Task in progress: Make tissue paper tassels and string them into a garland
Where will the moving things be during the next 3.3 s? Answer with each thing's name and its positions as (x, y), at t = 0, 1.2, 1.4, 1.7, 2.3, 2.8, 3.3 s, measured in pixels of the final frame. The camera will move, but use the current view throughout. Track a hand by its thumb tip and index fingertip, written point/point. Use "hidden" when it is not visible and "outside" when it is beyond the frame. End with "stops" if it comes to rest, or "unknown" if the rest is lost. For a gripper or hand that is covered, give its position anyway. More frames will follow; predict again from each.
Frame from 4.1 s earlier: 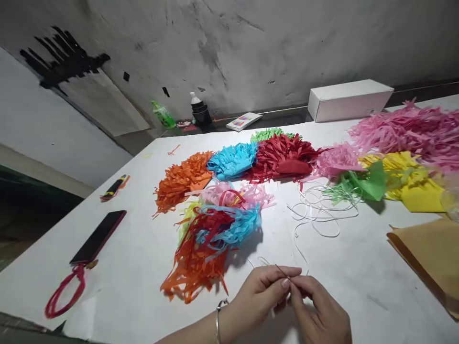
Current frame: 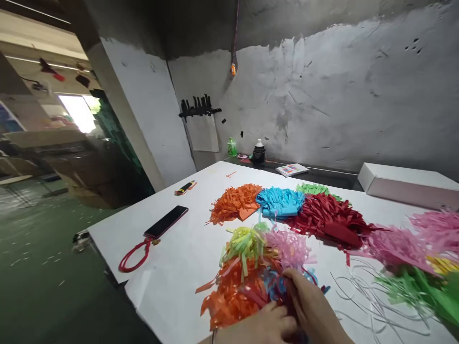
needle with white thread: hidden (330, 267) (332, 275) (337, 275) (337, 284) (335, 297) (332, 319)
green tissue tassel: hidden (305, 282) (305, 291) (305, 305) (311, 324) (321, 334) outside
left hand: outside (291, 259)/(290, 258) unknown
right hand: (290, 282)/(282, 281) (332, 280)/(322, 264) (340, 295)/(330, 278) (340, 287)/(327, 276) (341, 298)/(326, 293) (341, 316)/(325, 304) (340, 325)/(333, 334)

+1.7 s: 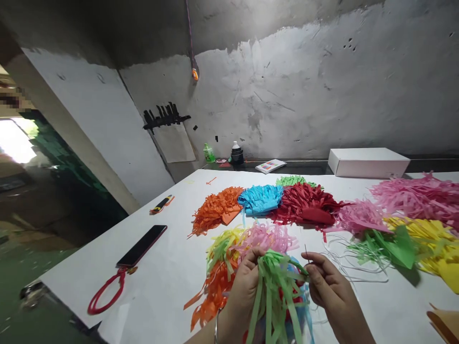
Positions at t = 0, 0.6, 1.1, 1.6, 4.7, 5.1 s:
needle with white thread: (307, 254) (307, 262) (304, 274) (303, 294) (311, 275) (308, 290)
green tissue tassel: (276, 289) (281, 304) (286, 309) (293, 321) (306, 339) (306, 339)
yellow tissue tassel: (226, 247) (226, 247) (226, 247) (226, 247) (271, 262) (283, 321)
left hand: (272, 262)/(264, 257) (275, 293)/(264, 293) (262, 278)/(267, 269) (293, 287)/(294, 276) (252, 264)/(251, 258) (299, 297)/(301, 317)
right hand: (308, 264)/(301, 258) (309, 273)/(300, 273) (310, 289)/(297, 283) (309, 296)/(305, 307) (315, 286)/(308, 284) (322, 306)/(305, 297)

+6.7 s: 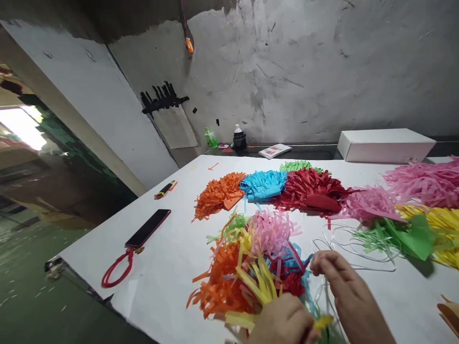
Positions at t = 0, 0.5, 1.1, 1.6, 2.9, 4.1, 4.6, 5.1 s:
needle with white thread: (316, 252) (328, 247) (340, 256) (326, 261) hidden hidden (320, 254) (330, 256)
yellow tissue tassel: (265, 291) (291, 322) (291, 322) (291, 322) (291, 322) (291, 322) (291, 322) hidden
pink tissue tassel: (273, 231) (275, 231) (305, 262) (322, 290) (303, 308) (297, 323) (319, 333) (319, 333)
red tissue tassel: hidden hidden hidden hidden (260, 223) (260, 223) (266, 206) (279, 245)
left hand: (319, 332)/(314, 331) (264, 228)/(270, 229) (282, 258)/(281, 262) (282, 273)/(291, 257) (300, 271)/(310, 285) (313, 294)/(317, 283) (268, 200)/(268, 199) (275, 261)/(280, 255)
right hand: (322, 261)/(320, 268) (332, 259)/(328, 261) (342, 265)/(336, 266) (330, 270)/(320, 277) unknown

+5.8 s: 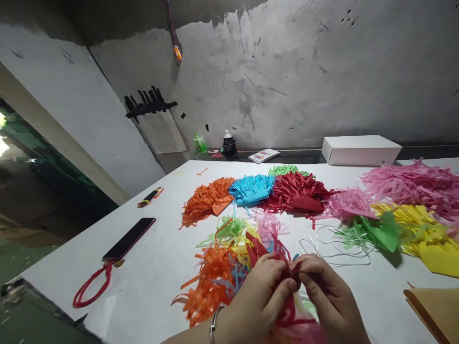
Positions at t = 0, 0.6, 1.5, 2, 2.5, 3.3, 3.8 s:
needle with white thread: (298, 267) (297, 275) (294, 275) (295, 275) (294, 275) (295, 279) (288, 279)
red tissue tassel: (276, 277) (278, 293) (277, 300) (276, 300) (277, 300) (277, 301) (275, 303)
left hand: (290, 277)/(293, 289) (282, 269)/(279, 272) (283, 270)/(279, 274) (283, 269)/(280, 272) (280, 272)/(276, 278) (281, 269)/(284, 285) (281, 270)/(282, 281)
right hand: (306, 273)/(299, 277) (300, 287)/(294, 291) (301, 287)/(294, 294) (301, 287)/(296, 295) (300, 288)/(295, 294) (301, 285)/(294, 299) (298, 292)/(290, 292)

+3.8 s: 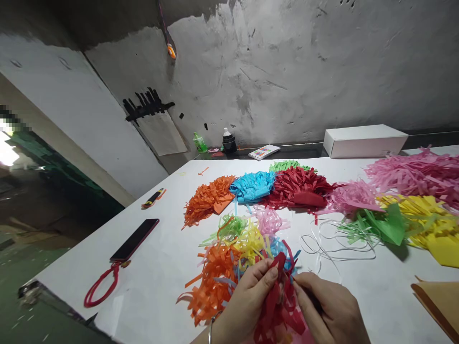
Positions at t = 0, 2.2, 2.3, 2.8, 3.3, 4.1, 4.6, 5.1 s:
needle with white thread: (289, 276) (282, 276) (280, 278) (315, 240) (309, 252) (315, 258) (312, 249) (303, 262)
blue tissue tassel: (278, 248) (278, 248) (278, 248) (278, 248) (289, 270) (303, 283) (300, 285) (294, 284)
orange tissue tassel: (214, 282) (214, 282) (214, 282) (224, 291) (241, 288) (269, 304) (270, 313) (266, 312)
left hand: (281, 268)/(283, 278) (227, 230)/(232, 230) (226, 233)/(233, 231) (234, 258)/(248, 243) (309, 233)/(301, 239) (310, 269)/(306, 274) (299, 263)/(293, 266) (292, 260)/(289, 264)
right hand: (299, 290)/(291, 290) (282, 281)/(282, 289) (280, 284)/(281, 292) (316, 253)/(313, 256) (313, 256)/(310, 265) (321, 265)/(311, 263) (315, 259)/(309, 265) (307, 269)/(305, 287)

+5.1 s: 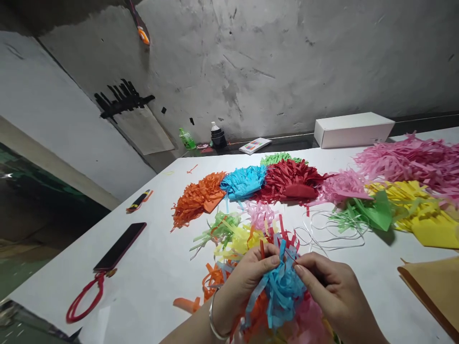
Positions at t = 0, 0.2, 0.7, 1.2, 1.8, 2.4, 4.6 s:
needle with white thread: (293, 260) (293, 262) (295, 269) (312, 245) (296, 245) (291, 261) (321, 264)
blue tissue tassel: (282, 287) (282, 287) (283, 290) (289, 305) (293, 305) (293, 305) hidden
orange tissue tassel: (256, 315) (255, 315) (253, 311) (260, 322) (265, 293) (269, 299) hidden
left hand: (282, 259)/(279, 262) (283, 261)/(280, 262) (290, 273)/(287, 275) (297, 292)/(298, 281) (281, 254)/(276, 258) (284, 255)/(281, 259) (269, 253)/(276, 249)
right hand: (297, 267)/(296, 285) (297, 267)/(298, 286) (293, 271)/(294, 278) (309, 245)/(307, 253) (297, 259)/(294, 259) (290, 267)/(294, 285) (315, 275)/(310, 291)

